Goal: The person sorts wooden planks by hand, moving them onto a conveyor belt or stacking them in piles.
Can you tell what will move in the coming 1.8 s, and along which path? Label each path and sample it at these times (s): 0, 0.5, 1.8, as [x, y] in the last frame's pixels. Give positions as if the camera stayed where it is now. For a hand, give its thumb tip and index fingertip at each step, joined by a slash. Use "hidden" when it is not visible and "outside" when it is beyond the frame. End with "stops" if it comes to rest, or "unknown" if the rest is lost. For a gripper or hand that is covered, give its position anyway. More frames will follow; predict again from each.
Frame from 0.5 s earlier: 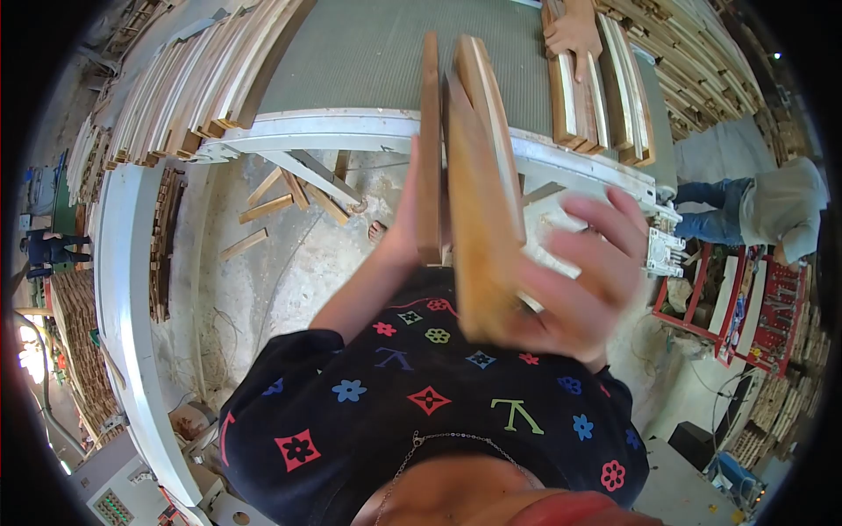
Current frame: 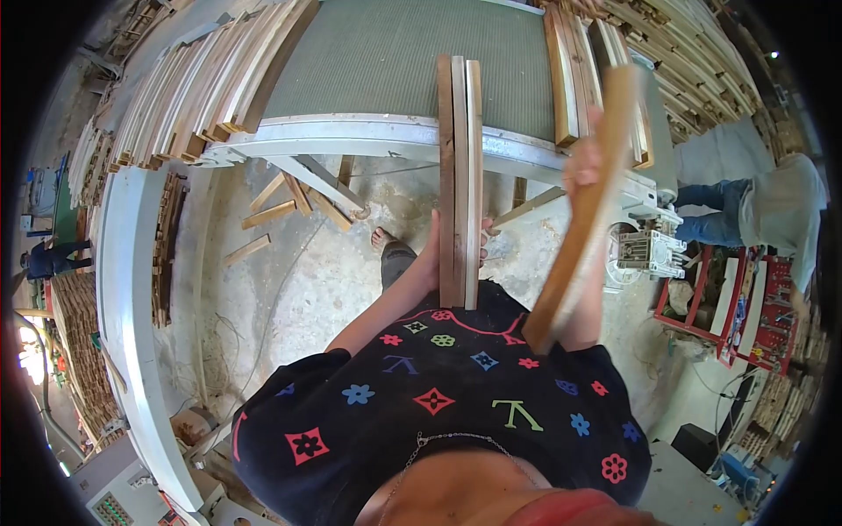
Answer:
bundle of wooden planks: [459, 178] [464, 182] [438, 176]
brown wooden plank: [588, 210] [491, 182] [545, 195]
left hand: [427, 207]/[488, 223] [441, 197]/[482, 206] [409, 187]/[472, 191]
right hand: [628, 144]/[598, 116] [481, 174]/[491, 155] [548, 178]/[539, 177]

